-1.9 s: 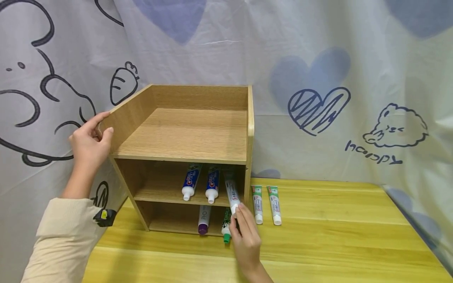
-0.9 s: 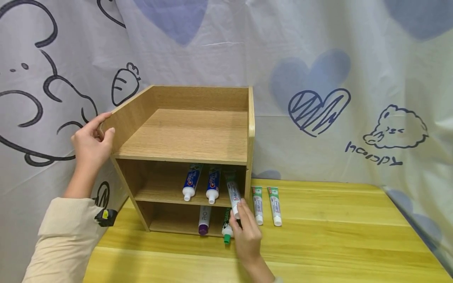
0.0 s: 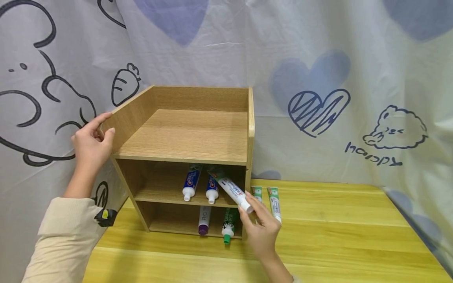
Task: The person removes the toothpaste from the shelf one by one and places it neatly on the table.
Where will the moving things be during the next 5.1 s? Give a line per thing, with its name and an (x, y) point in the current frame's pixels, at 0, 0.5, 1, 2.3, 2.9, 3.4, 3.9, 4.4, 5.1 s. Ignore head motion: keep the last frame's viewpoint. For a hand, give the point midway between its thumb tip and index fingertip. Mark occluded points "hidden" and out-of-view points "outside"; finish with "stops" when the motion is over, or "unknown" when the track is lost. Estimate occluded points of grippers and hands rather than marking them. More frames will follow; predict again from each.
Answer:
white and green toothpaste tube: (231, 189) (231, 186) (234, 187) (279, 197) (294, 200) (298, 196) stops
right hand: (241, 199) (249, 192) (257, 188) (303, 196) (317, 201) (318, 201) (310, 200) (306, 200) (301, 199)

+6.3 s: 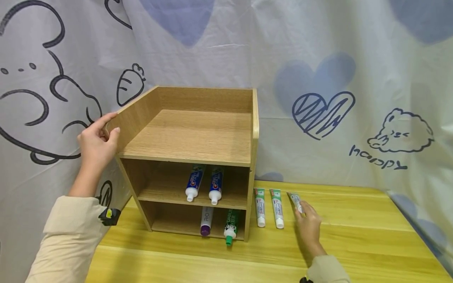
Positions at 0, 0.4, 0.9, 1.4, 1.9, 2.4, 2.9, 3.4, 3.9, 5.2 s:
right hand: (293, 202) (292, 203) (290, 210) (288, 215) (290, 207) (287, 202) (282, 203) (272, 204) (251, 205) (212, 192)

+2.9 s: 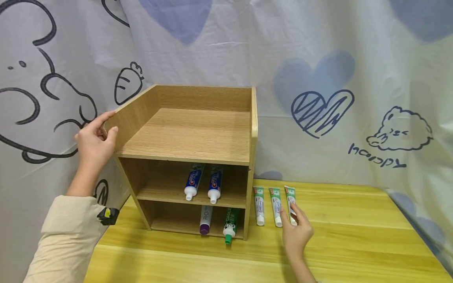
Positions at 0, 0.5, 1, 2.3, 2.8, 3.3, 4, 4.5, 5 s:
right hand: (282, 202) (271, 203) (250, 205) (210, 191) (212, 190) (218, 192) (221, 198) stops

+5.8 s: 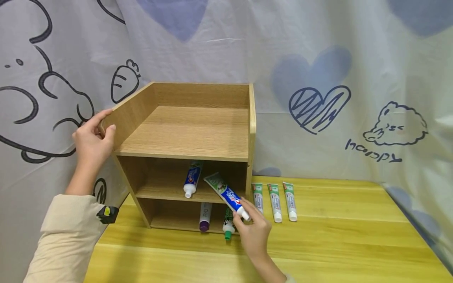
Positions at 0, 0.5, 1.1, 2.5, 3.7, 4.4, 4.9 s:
blue Crest toothpaste tube: (228, 196) (234, 199) (243, 201) (279, 209) (309, 197) (318, 196) (316, 196)
right hand: (236, 202) (245, 204) (257, 202) (295, 204) (319, 200) (326, 199) (322, 200)

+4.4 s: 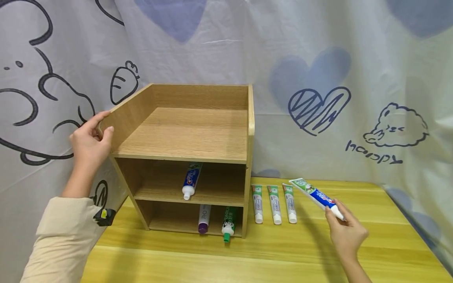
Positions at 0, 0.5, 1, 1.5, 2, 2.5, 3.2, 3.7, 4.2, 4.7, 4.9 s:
blue Crest toothpaste tube: (317, 197) (315, 198) (314, 199) (313, 203) (313, 202) (310, 203) stops
right hand: (326, 201) (322, 201) (319, 201) (317, 203) (315, 204) (308, 208) (307, 209) (311, 203) (301, 204) (292, 206) (289, 206)

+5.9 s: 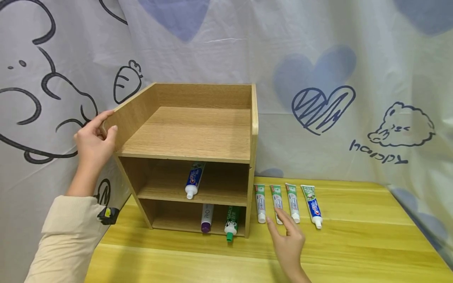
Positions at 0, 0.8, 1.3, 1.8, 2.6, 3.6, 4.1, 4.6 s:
right hand: (267, 209) (234, 211) (209, 209) (196, 201) (188, 189) (187, 188) (189, 192) (197, 194)

